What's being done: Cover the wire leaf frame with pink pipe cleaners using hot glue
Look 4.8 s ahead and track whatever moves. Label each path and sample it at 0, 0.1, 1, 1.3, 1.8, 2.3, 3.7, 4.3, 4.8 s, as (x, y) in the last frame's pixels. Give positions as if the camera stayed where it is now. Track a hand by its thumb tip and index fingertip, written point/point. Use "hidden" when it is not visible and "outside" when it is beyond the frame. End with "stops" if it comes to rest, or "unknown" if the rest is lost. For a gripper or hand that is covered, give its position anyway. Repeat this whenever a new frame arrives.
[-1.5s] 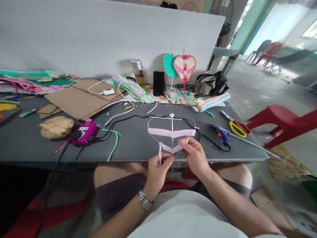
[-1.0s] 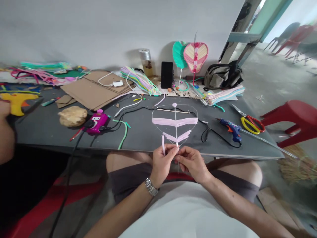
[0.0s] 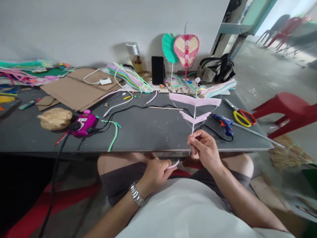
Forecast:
wire leaf frame with pink bands and stem: (195, 106) (197, 105) (172, 120) (169, 125) (170, 128) (171, 129) (168, 131) (167, 133) (167, 134)
short pink pipe cleaner: (173, 165) (167, 160) (159, 137) (161, 137) (166, 141) (170, 143) (169, 145) (168, 146) (166, 147)
left hand: (176, 166)/(169, 170) (174, 167)/(168, 168) (166, 136)/(164, 138) (165, 137)/(163, 135) (167, 142)/(166, 140) (169, 144)/(169, 140) (173, 148)/(172, 144) (167, 144)/(169, 147) (166, 145)/(169, 147)
right hand: (189, 138)/(192, 140) (191, 137)/(194, 139) (172, 154)/(176, 154) (170, 156)/(174, 156) (169, 156)/(173, 158) (184, 141)/(183, 146) (180, 142)/(183, 143) (177, 149)/(180, 152) (178, 150)/(177, 152)

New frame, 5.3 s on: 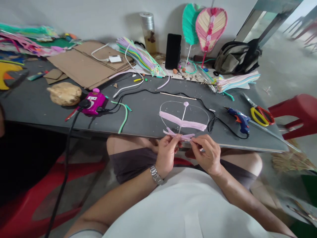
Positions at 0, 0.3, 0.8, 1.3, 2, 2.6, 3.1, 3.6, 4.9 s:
right hand: (193, 143)/(190, 143) (197, 140)/(194, 139) (200, 138)/(197, 139) (193, 141)/(190, 140) (187, 139)/(183, 138) (184, 141)/(182, 143) (187, 140)/(183, 142) (185, 142)/(182, 145) (191, 142)/(182, 140)

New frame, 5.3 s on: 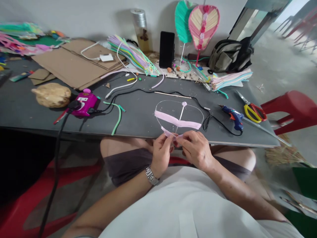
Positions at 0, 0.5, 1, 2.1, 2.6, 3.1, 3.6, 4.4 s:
wire leaf frame with pink bands and stem: (179, 124) (180, 124) (180, 124) (172, 120) (178, 123) (181, 125) (182, 125) (183, 127)
short pink pipe cleaner: (174, 136) (173, 135) (172, 135) (172, 134) (177, 135) (178, 136) stops
left hand: (173, 134)/(177, 137) (175, 135)/(177, 138) (175, 133)/(178, 138) (168, 130)/(174, 134) (174, 133)/(177, 138) (169, 127)/(166, 129) (169, 128)/(168, 131) (169, 130)/(167, 135)
right hand: (183, 141)/(178, 142) (181, 140)/(177, 143) (178, 139)/(178, 142) (179, 144)/(182, 145) (178, 135)/(181, 136) (181, 135)/(183, 135) (177, 134)/(180, 136) (179, 137)/(182, 137)

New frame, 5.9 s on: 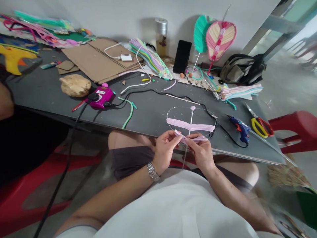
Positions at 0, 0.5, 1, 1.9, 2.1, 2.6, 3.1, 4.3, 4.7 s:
wire leaf frame with pink bands and stem: (190, 127) (188, 124) (182, 124) (188, 125) (190, 125) (189, 123) (184, 122) stops
short pink pipe cleaner: (185, 138) (179, 132) (178, 134) (181, 135) (181, 135) (183, 133) (184, 131) (193, 128) (185, 128)
left hand: (183, 136)/(180, 135) (181, 132)/(178, 132) (178, 132)/(176, 131) (177, 129)/(177, 134) (178, 129)/(177, 135) (180, 128)/(179, 133) (175, 128)/(176, 127) (176, 155)/(172, 159) (173, 149)/(171, 156)
right hand: (185, 138)/(188, 139) (183, 138)/(181, 136) (184, 133)/(182, 136) (182, 131)/(181, 135) (183, 131)/(183, 137) (184, 132)/(183, 136) (186, 130)/(185, 133) (192, 127)/(193, 130) (184, 129)/(185, 131)

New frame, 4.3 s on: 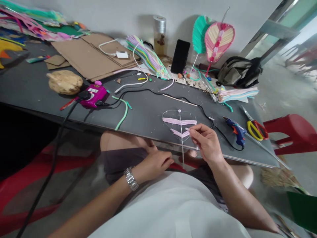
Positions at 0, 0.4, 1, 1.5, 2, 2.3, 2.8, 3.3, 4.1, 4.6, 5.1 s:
short pink pipe cleaner: (189, 130) (181, 130) (185, 131) (185, 131) (175, 146) (181, 149) (186, 138) (182, 140) (180, 134) (186, 133) (182, 133)
left hand: (172, 158)/(168, 162) (168, 152)/(167, 159) (164, 142)/(161, 151) (169, 152)/(168, 143) (171, 143)/(166, 147) (155, 131)/(156, 134) (154, 135)/(153, 134) (176, 144)/(176, 144) (174, 144)/(174, 142) (166, 141)/(167, 145) unknown
right hand: (189, 130)/(189, 132) (181, 131)/(181, 133) (183, 131)/(184, 133) (184, 131)/(185, 133) (171, 146)/(170, 150) (177, 150)/(177, 155) (179, 141)/(181, 144) (174, 141)/(179, 144) (171, 136)/(174, 134) (178, 131)/(177, 133) (181, 136)/(180, 135)

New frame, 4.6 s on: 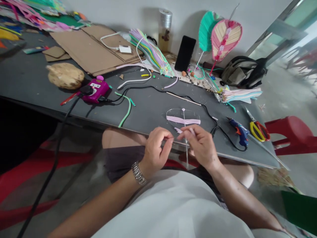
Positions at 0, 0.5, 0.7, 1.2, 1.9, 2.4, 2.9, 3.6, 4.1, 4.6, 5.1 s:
wire leaf frame with pink bands and stem: (184, 122) (184, 122) (184, 122) (185, 118) (197, 116) (194, 116) (191, 123) (195, 126) stops
short pink pipe cleaner: (192, 132) (186, 132) (186, 130) (183, 128) (184, 122) (184, 125) (183, 130) (186, 136) (187, 135) (187, 136) (185, 135)
right hand: (185, 131)/(183, 132) (185, 135)/(184, 134) (185, 132)/(185, 134) (182, 132)/(181, 132) (190, 125)/(184, 126) (190, 126)/(185, 129) (184, 133)/(182, 130) (188, 139)/(182, 138) (191, 138)/(185, 137) (192, 136)/(186, 138) (188, 137)/(185, 140)

